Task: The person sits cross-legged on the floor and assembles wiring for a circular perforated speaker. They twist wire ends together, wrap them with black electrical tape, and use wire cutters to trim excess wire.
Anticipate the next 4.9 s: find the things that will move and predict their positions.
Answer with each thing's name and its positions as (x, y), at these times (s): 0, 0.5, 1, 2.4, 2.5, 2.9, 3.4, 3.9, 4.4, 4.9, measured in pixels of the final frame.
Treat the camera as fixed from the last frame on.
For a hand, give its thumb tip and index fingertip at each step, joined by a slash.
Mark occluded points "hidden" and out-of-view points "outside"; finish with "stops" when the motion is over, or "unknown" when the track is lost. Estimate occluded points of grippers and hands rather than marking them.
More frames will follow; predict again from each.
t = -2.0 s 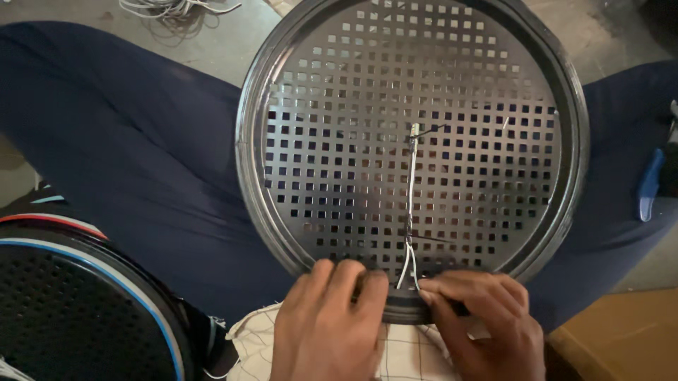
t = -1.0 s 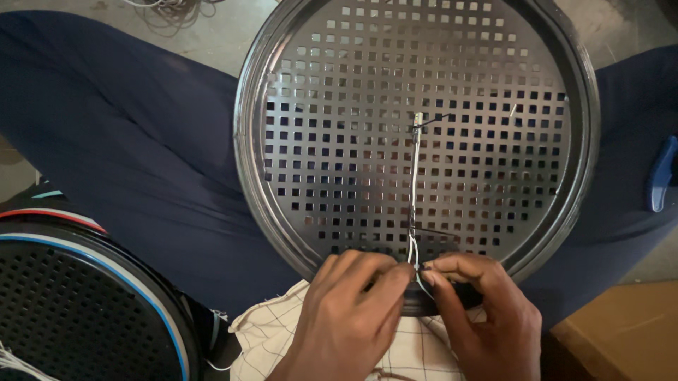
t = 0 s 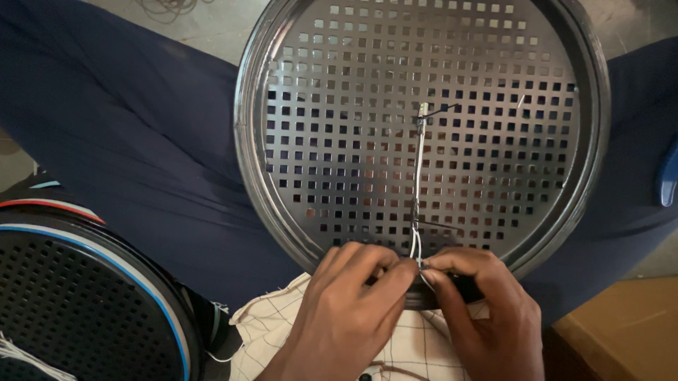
white wire with connector: (416, 204) (412, 206) (418, 188) (411, 195) (412, 194) (406, 198) (407, 197) (410, 199) (414, 197) (409, 210)
left hand: (402, 290)/(411, 266) (407, 276)/(407, 271) (412, 267)/(417, 256) (391, 263)/(398, 249) (394, 264)/(400, 252) (409, 271)/(408, 262) (401, 271)/(401, 261) (409, 276)/(401, 262) (410, 268)/(408, 259) (412, 270)/(403, 266)
right hand: (433, 275)/(443, 262) (435, 283)/(443, 261) (440, 258)/(450, 239) (434, 268)/(446, 250) (436, 264)/(443, 252) (426, 275)/(435, 263) (429, 263)/(434, 264) (429, 264)/(438, 258) (430, 264)/(426, 260) (542, 216)/(550, 212)

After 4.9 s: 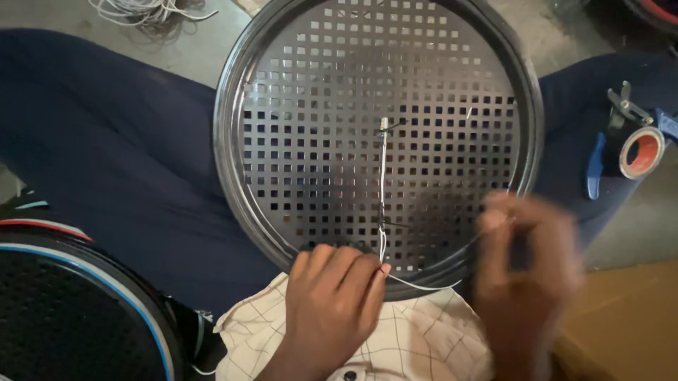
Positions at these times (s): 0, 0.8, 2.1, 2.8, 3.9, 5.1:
blue-handled wire cutters: (617, 125) (617, 125) (617, 125) (656, 184) (407, 314) (413, 308)
roll of black electrical tape: (639, 152) outside hidden hidden hidden hidden
right hand: (496, 212)/(501, 209) (663, 198)/outside outside (637, 190)/(654, 181) (416, 300)/(413, 330) (429, 322)/(413, 316)

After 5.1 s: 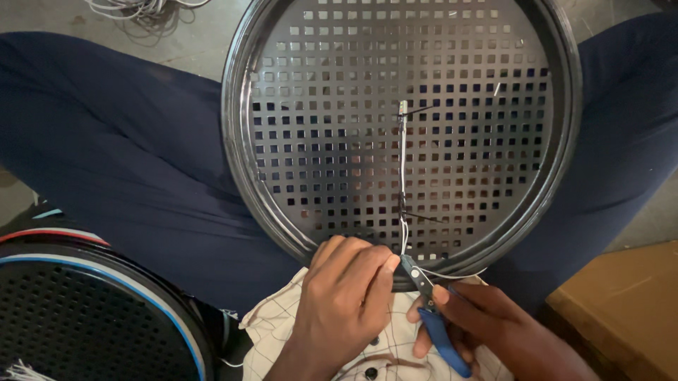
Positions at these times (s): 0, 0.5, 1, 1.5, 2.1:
blue-handled wire cutters: (431, 304) (417, 298) (414, 296) (432, 273) (426, 265)
left hand: (389, 264)/(388, 257) (390, 264)/(389, 259) (392, 267)/(388, 266) (365, 226)/(378, 209) (397, 220)/(393, 222)
right hand: (447, 313)/(430, 305) (434, 285)/(428, 330) (426, 283)/(423, 310) (446, 268)/(443, 314) (439, 261)/(429, 309)

